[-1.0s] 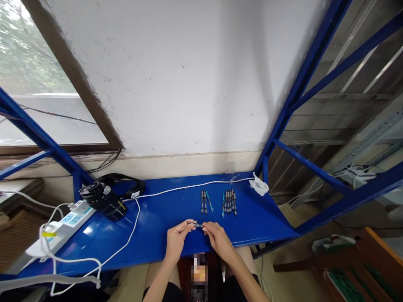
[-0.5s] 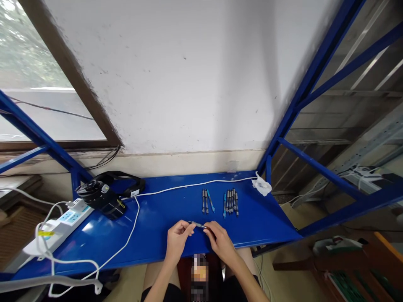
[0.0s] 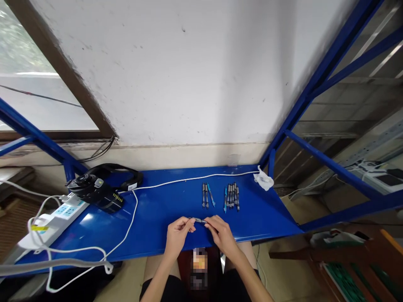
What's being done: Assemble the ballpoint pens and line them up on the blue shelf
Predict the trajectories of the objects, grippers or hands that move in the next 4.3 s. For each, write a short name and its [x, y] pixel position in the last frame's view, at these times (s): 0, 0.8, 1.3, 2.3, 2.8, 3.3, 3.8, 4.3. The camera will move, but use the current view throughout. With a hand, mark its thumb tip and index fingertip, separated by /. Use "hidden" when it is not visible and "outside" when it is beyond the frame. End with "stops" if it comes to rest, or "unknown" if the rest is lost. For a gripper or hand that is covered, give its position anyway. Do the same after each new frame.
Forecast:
grey ballpoint pen: [200, 221] [199, 222] [199, 221] [195, 222] [194, 217] [190, 215] [194, 216] [198, 222]
left hand: [194, 219]/[192, 230] [200, 223]/[201, 217] [199, 222]/[199, 221] [194, 218]/[192, 229] [188, 215]/[192, 214] [183, 213]/[188, 212] [190, 215]/[193, 214] [200, 224]/[200, 221]

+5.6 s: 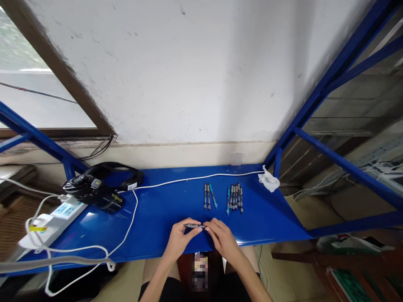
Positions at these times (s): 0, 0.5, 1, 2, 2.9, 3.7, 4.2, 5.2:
right hand: [209, 229]/[201, 227] [208, 230]/[203, 226] [208, 230]/[203, 232] [207, 230]/[205, 232] [208, 231]/[205, 230] [208, 231]/[204, 228] [207, 230]/[204, 231] [208, 231]/[205, 234]

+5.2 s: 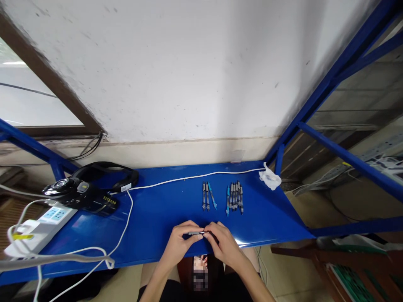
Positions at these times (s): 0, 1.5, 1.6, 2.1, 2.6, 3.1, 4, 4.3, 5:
grey ballpoint pen: [200, 233] [203, 231] [203, 230] [202, 231] [203, 230] [204, 230] [207, 231] [212, 236] [241, 246]
left hand: [203, 235]/[205, 232] [198, 230]/[199, 229] [198, 229]/[199, 229] [198, 229]/[199, 229] [199, 230]/[200, 229] [201, 231]/[204, 229] [201, 233]/[206, 231] [200, 241]/[207, 237] [194, 268]/[206, 260]
right hand: [207, 234]/[203, 237] [204, 234]/[203, 232] [204, 234]/[203, 233] [207, 231]/[204, 236] [206, 231]/[203, 235] [207, 233]/[202, 231] [206, 228]/[209, 240] [206, 231]/[211, 245] [264, 224]/[258, 238]

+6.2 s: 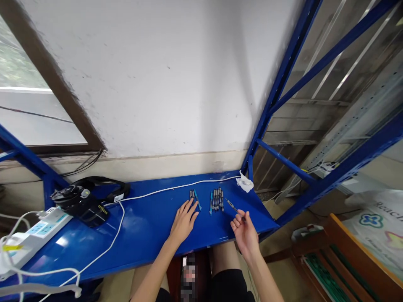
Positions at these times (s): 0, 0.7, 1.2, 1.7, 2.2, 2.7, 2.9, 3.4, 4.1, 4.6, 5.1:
grey ballpoint pen: [236, 210] [223, 203] [218, 202] stops
grey ballpoint pen: [190, 198] [187, 201] [177, 196] [190, 212] [181, 217] [180, 219] [180, 219] [180, 219] [183, 219] [182, 217] [176, 215]
left hand: [196, 213]/[199, 202] [185, 208]/[186, 204] [174, 208]/[176, 205] [185, 220]/[188, 218] [178, 217]/[178, 208] [176, 217]/[180, 217] [178, 218]/[178, 223] [180, 220]/[179, 219] [183, 220]/[182, 220] [180, 218]/[178, 218] [168, 214]/[169, 214]
right hand: [247, 211]/[240, 213] [219, 202]/[222, 197] [214, 203]/[216, 195] [190, 222]/[187, 217] [188, 223]/[183, 224] [188, 223]/[184, 230] [188, 225]/[184, 228] [188, 224]/[184, 225] [189, 223]/[188, 222] [188, 223]/[185, 219] [191, 219]/[187, 220]

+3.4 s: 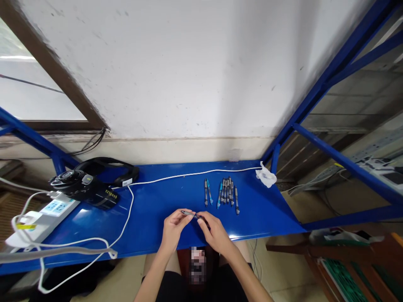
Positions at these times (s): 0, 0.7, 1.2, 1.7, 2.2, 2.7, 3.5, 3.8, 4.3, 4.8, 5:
left hand: [191, 215]/[190, 212] [195, 216]/[194, 214] [191, 213]/[189, 211] [179, 208]/[180, 206] [178, 208]/[178, 206] [194, 215]/[194, 213] stops
right hand: [200, 220]/[196, 220] [201, 219]/[199, 217] [200, 219]/[197, 213] [203, 215]/[199, 215] [203, 215]/[200, 213] [201, 219]/[198, 218] [201, 219]/[196, 218] [202, 219]/[198, 223] [200, 220]/[197, 221] [200, 220]/[198, 222] [200, 220]/[199, 224]

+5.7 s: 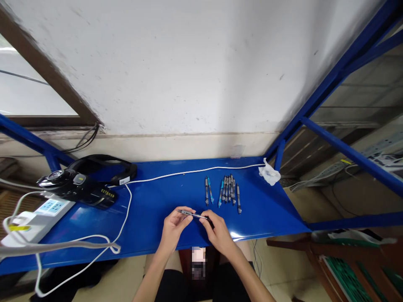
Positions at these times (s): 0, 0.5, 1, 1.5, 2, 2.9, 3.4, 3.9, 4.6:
grey ballpoint pen: [194, 216] [192, 217] [193, 216] [193, 217] [192, 218] [258, 228] [269, 241] [273, 249] [242, 202]
grey ballpoint pen: [207, 191] [207, 191] [207, 191] [207, 191] [207, 191] [207, 191] [207, 194] [199, 201] [183, 206]
left hand: [192, 215]/[191, 211] [193, 218]/[193, 216] [191, 216]/[192, 215] [191, 216]/[192, 216] [192, 215]/[194, 219] [209, 201]/[213, 196] [206, 200]/[209, 194] [198, 200]/[200, 197] [181, 211]/[185, 202]
right hand: [202, 219]/[199, 221] [200, 219]/[198, 226] [201, 219]/[201, 229] [201, 220]/[199, 228] [203, 220]/[201, 236] [285, 217]/[290, 234] [306, 234]/[307, 251] [295, 243]/[279, 241] [234, 207]/[240, 193]

